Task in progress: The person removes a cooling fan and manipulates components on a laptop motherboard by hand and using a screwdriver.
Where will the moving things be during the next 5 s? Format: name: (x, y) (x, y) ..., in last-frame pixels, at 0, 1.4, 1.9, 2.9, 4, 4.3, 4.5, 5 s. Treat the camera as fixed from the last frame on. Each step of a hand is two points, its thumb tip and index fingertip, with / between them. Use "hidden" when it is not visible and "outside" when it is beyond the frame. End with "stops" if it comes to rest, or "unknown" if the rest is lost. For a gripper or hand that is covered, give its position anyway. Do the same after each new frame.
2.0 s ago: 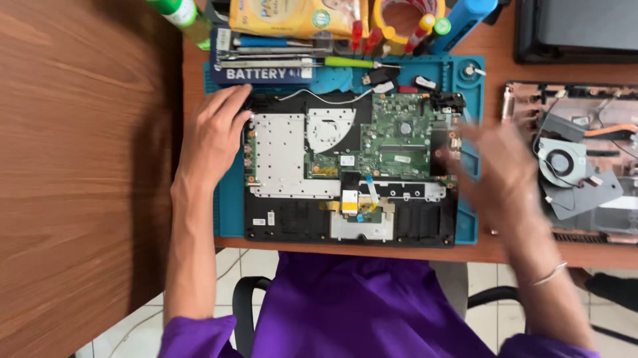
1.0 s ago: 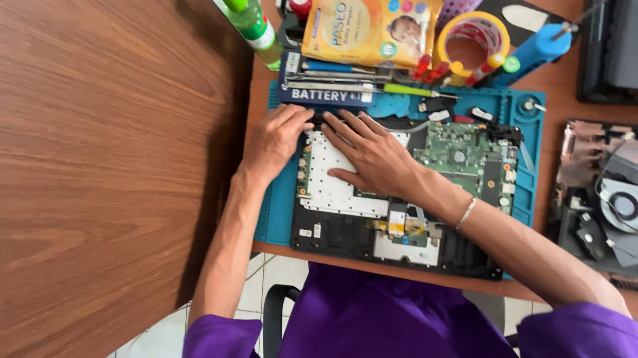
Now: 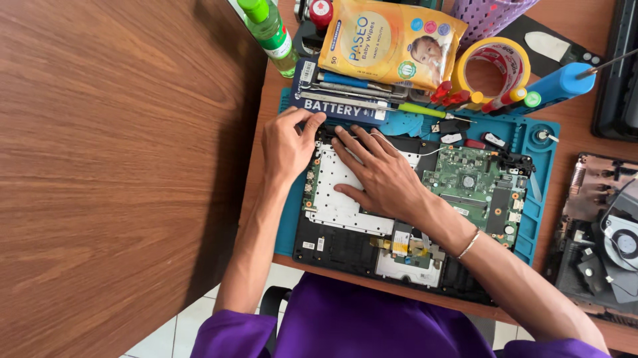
left hand: (324, 114)/(315, 119) (343, 121)/(336, 123) (491, 181)/(496, 167) (528, 164)/(527, 159) (530, 153)/(527, 136) (528, 150)/(522, 136) stops
right hand: (335, 188)/(337, 140) (374, 200)/(365, 168) (537, 181)/(549, 156) (546, 167)/(543, 155) (543, 156)/(543, 155) (540, 154)/(539, 153) stops

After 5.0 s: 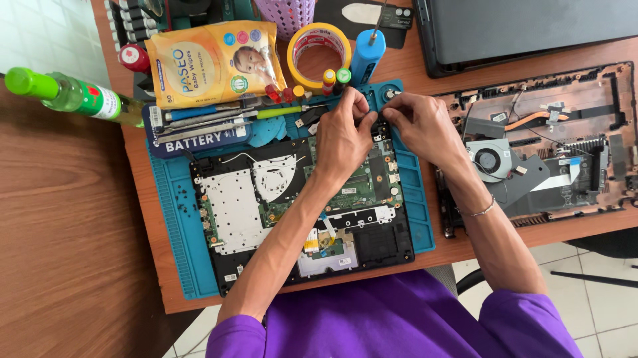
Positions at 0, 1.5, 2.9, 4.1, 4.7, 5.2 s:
laptop chassis with green motherboard: (303, 211) (303, 211) (306, 212) (307, 222) (309, 242) (311, 240)
left hand: (374, 115)/(362, 108) (370, 142)/(368, 117) (216, 245)/(204, 240) (215, 252)/(208, 245) (211, 269)/(210, 263) (209, 267)/(209, 258)
right hand: (387, 112)/(389, 108) (399, 117)/(393, 111) (406, 181)/(405, 164) (412, 192)/(406, 178) (411, 210)/(407, 196) (420, 213)/(416, 193)

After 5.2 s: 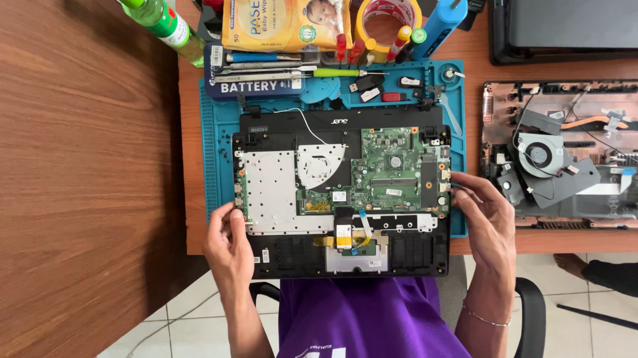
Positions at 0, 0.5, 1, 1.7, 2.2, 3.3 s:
laptop chassis with green motherboard: (342, 203) (353, 191) (357, 192) (351, 180) (383, 176) (425, 163)
left hand: (237, 211)/(236, 205) (246, 207)/(245, 197) (235, 207)/(242, 187) (233, 199)/(239, 185) (264, 184)/(269, 177) (304, 171)/(307, 163)
right hand: (458, 193)/(455, 174) (439, 207)/(468, 161) (464, 210)/(485, 159) (461, 190)/(467, 157) (494, 195)/(502, 165) (539, 172)/(542, 146)

